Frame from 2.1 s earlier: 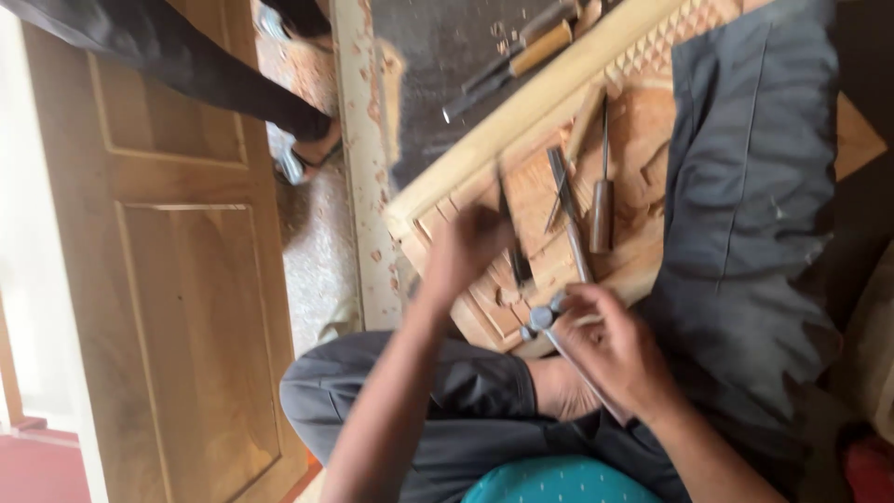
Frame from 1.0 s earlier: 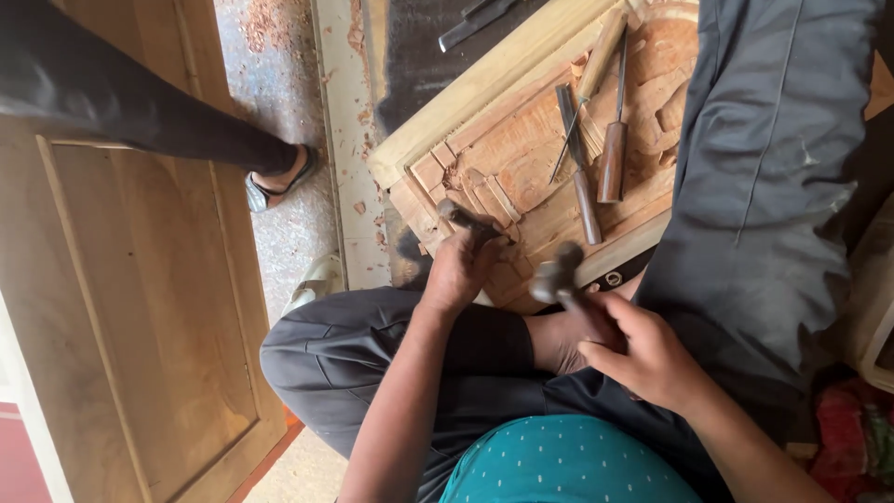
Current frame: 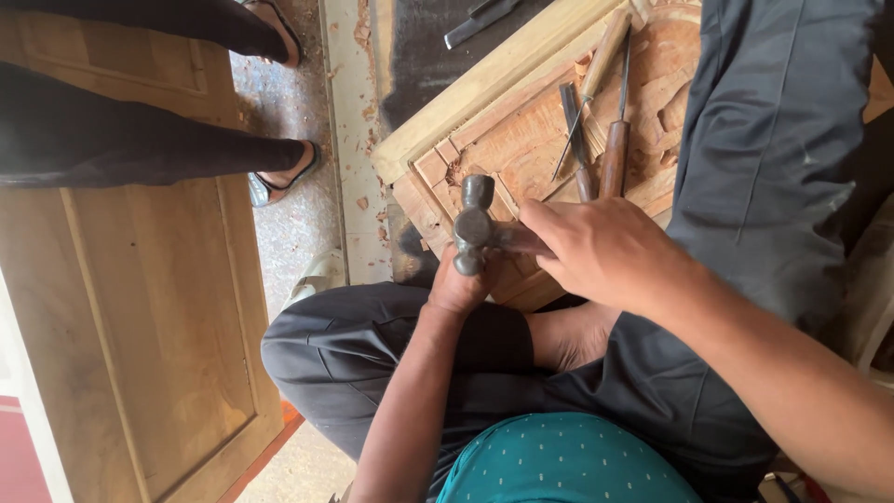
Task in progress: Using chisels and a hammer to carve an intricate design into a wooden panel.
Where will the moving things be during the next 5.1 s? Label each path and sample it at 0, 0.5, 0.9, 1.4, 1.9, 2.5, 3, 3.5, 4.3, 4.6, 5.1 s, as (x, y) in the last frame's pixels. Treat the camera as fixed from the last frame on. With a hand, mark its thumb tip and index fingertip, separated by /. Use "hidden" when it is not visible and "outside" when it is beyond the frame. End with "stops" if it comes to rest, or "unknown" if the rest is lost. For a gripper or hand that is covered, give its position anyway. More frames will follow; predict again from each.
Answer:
ball-peen hammer with reddish-brown handle: (511, 236) (517, 243) (498, 240) (502, 254) (521, 267) (595, 249) (585, 247) (485, 254) (492, 275) (505, 265) (747, 141)
dark-handled narrow chisel: hidden hidden hidden hidden hidden (463, 247) (465, 248) hidden hidden hidden (603, 121)
left hand: (499, 244)/(501, 240) (496, 249)/(499, 235) (493, 251)/(497, 238) (503, 260)/(500, 243) (504, 267)/(506, 248) (497, 249)/(492, 244) (493, 253)/(488, 243) (475, 270)/(471, 259) (482, 267)/(482, 253) (487, 276)/(481, 267) (584, 165)/(588, 147)
right hand: (540, 253)/(541, 219) (536, 265)/(548, 235) (527, 255)/(531, 226) (531, 277)/(535, 243) (550, 277)/(544, 253) (596, 271)/(609, 244) (585, 267)/(599, 241) (523, 265)/(522, 239) (538, 265)/(524, 248) (543, 270)/(520, 245) (694, 150)/(716, 143)

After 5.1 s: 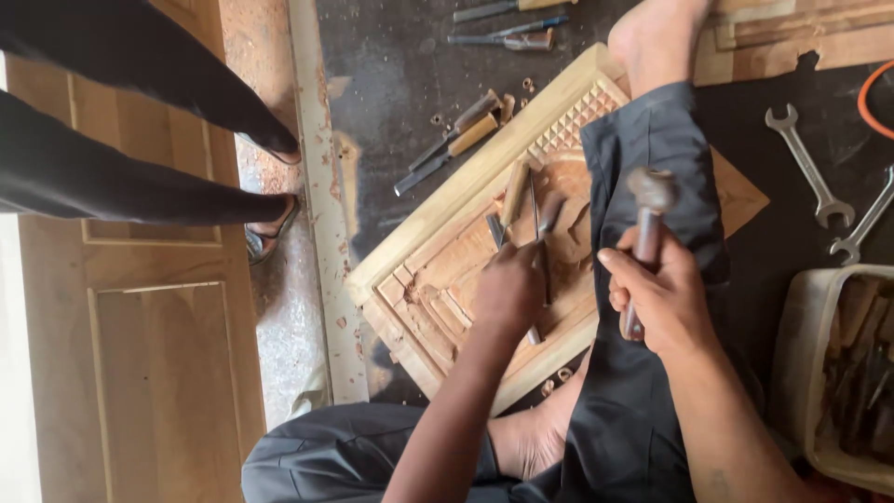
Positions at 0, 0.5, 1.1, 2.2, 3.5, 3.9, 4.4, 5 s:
ball-peen hammer with reddish-brown handle: (644, 249) (664, 244) (661, 245) (621, 248) (436, 344) (434, 353) (441, 336) (572, 323)
dark-handled narrow chisel: (545, 231) (577, 196) stops
gouge with golden-brown wooden handle: (448, 154) (448, 154) (448, 154) (401, 333) hidden hidden hidden (431, 351)
left hand: (533, 267)/(536, 252) (515, 244)/(506, 247) (488, 193)/(482, 194) (455, 314)/(443, 307) (477, 357)/(473, 351) (485, 330)/(486, 329) (478, 350)/(474, 336) (467, 334)/(455, 327)
right hand: (604, 257)/(621, 250) (622, 249)/(639, 247) (618, 252)/(633, 248) (585, 261)/(604, 254) (478, 335)/(458, 319) (466, 348)/(457, 333) (489, 319)/(476, 310) (560, 345)/(574, 329)

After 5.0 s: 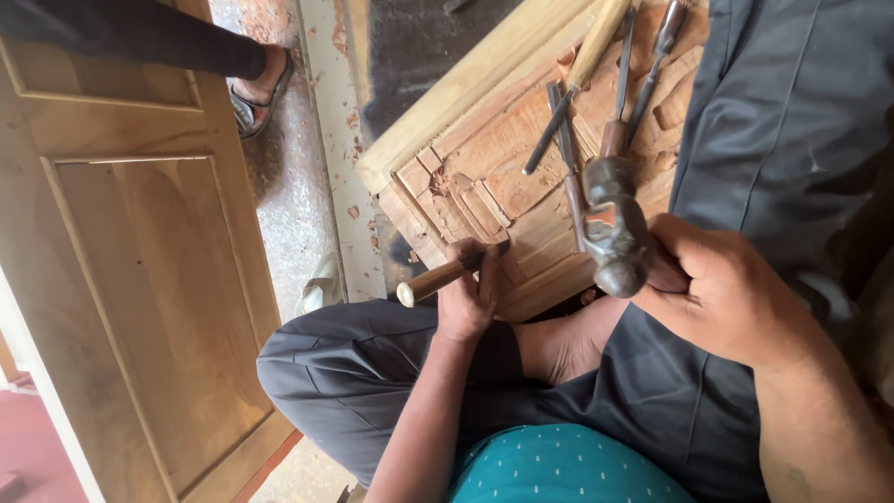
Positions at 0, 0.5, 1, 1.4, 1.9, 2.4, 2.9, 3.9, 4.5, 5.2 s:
ball-peen hammer with reddish-brown handle: (643, 256) (495, 313) (633, 225) (697, 31) outside (709, 49) stops
gouge with golden-brown wooden handle: (450, 272) (474, 276) (451, 285) (447, 178) outside (464, 34) stops
flat chisel with tan wooden handle: (570, 165) (570, 165) (570, 165) (570, 165) (570, 165) (568, 188) (560, 319) (558, 310) (556, 310) (534, 308)
left hand: (492, 252)/(477, 244) (524, 272)/(518, 251) (493, 247)/(480, 248) (487, 200)/(475, 184) (475, 27)/(483, 5) (484, 240)/(491, 228) (510, 261)/(533, 177) (516, 255)/(535, 173) (509, 256)/(532, 173) (503, 257)/(533, 171)
right hand: (622, 282)/(645, 263) (539, 285)/(537, 280) (602, 252)/(623, 235) (649, 75)/(683, 42) (673, 44)/outside (570, 209)/(588, 164) (556, 296)/(539, 297) (545, 292)/(518, 286) (540, 291)/(516, 282) (519, 280)/(500, 277)

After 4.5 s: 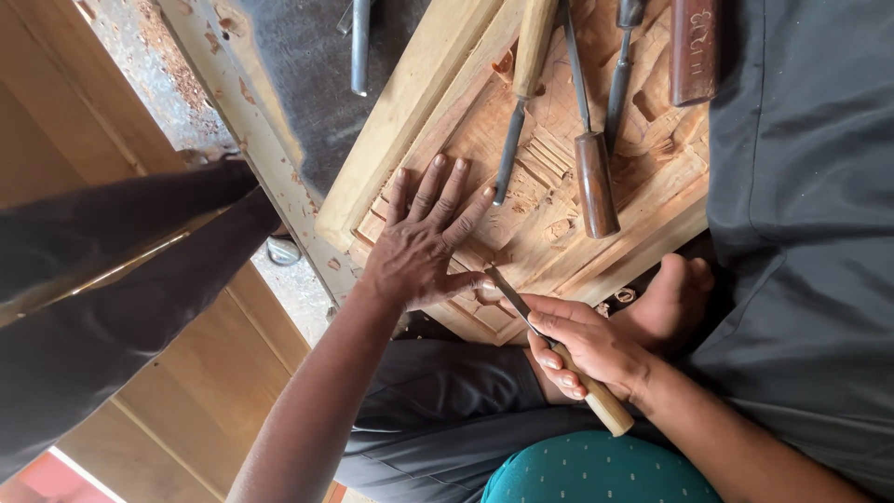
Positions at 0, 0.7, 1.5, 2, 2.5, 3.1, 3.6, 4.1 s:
flat chisel with tan wooden handle: (557, 349) (532, 368) (566, 376) (527, 379) (520, 386) (519, 386) (526, 401) (528, 401)
left hand: (492, 286)/(490, 187) (485, 291)/(489, 191) (484, 300)/(384, 251) (499, 332)/(487, 294) (495, 301)/(395, 210) (496, 297)/(396, 205) (493, 285)/(398, 201) (492, 281)/(399, 200)
right hand: (537, 315)/(509, 305) (509, 318)/(489, 314) (556, 320)/(539, 299) (550, 329)/(530, 283) (549, 334)/(520, 282) (542, 333)/(516, 284) (537, 331)/(510, 283) (532, 330)/(507, 282)

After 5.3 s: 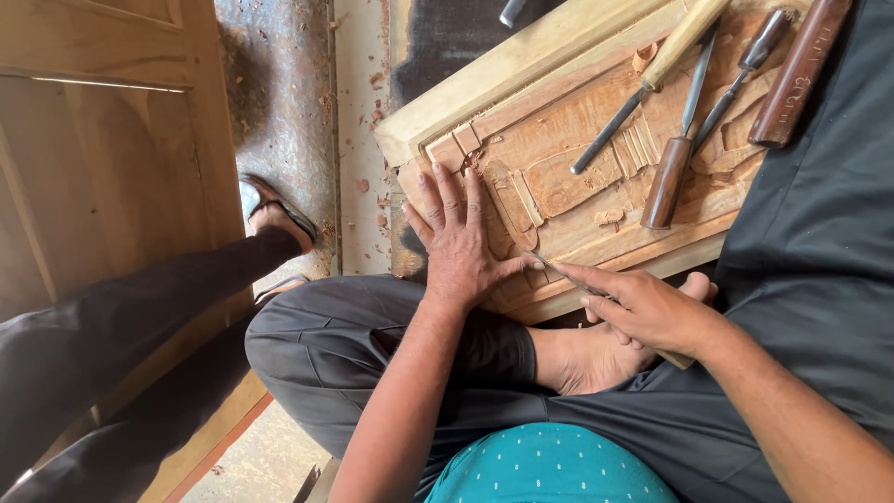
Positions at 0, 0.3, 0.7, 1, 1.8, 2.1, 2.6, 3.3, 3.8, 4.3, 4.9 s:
flat chisel with tan wooden handle: (612, 310) (608, 307) (629, 293) (588, 316) (539, 308) (523, 275) (543, 327) (538, 335) (533, 322) (527, 313) (604, 321)
left hand: (542, 264)/(466, 170) (537, 261)/(468, 168) (469, 246)/(479, 211) (505, 320)/(516, 284) (510, 260)/(428, 175) (492, 239)/(423, 174) (512, 277)/(418, 176) (515, 286)/(435, 183) (511, 269)/(437, 182) (506, 257)/(435, 177) (493, 258)/(437, 199)
right hand: (588, 304)/(560, 261) (579, 302)/(554, 258) (625, 281)/(607, 265) (592, 291)/(572, 288) (531, 282)/(512, 275) (521, 251)/(503, 247) (535, 304)/(518, 302) (525, 308)/(508, 300) (522, 302)/(506, 290) (513, 281)/(499, 268) (588, 324)/(584, 301)

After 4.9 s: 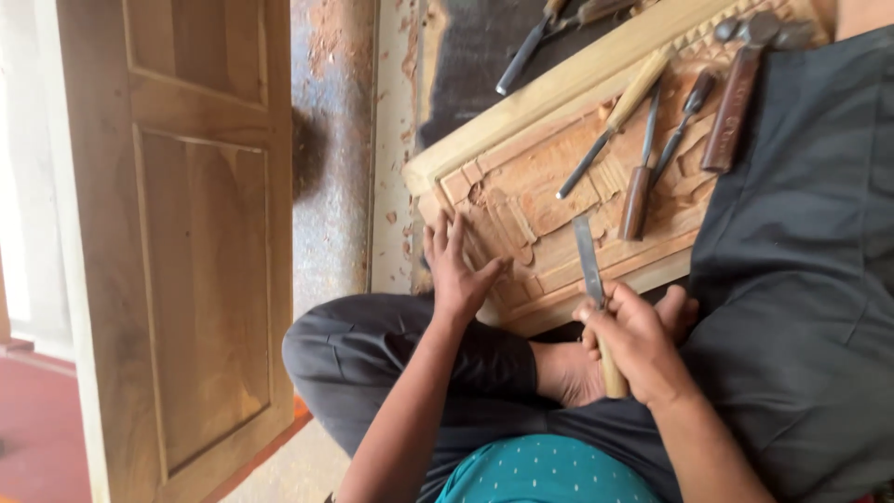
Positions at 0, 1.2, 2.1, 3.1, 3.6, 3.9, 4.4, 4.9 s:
flat chisel with tan wooden handle: (598, 307) (596, 267) (587, 233) (572, 256) (600, 227) (603, 213) (606, 192) (609, 174)
left hand: (504, 262)/(456, 211) (503, 298)/(503, 247) (495, 279)/(491, 232) (491, 286)/(493, 250) outside outside outside (485, 268)/(485, 240)
right hand: (583, 309)/(581, 291) (589, 296)/(593, 259) (583, 266)/(592, 238) (578, 288)/(577, 266) outside outside outside (607, 208)/(617, 191)

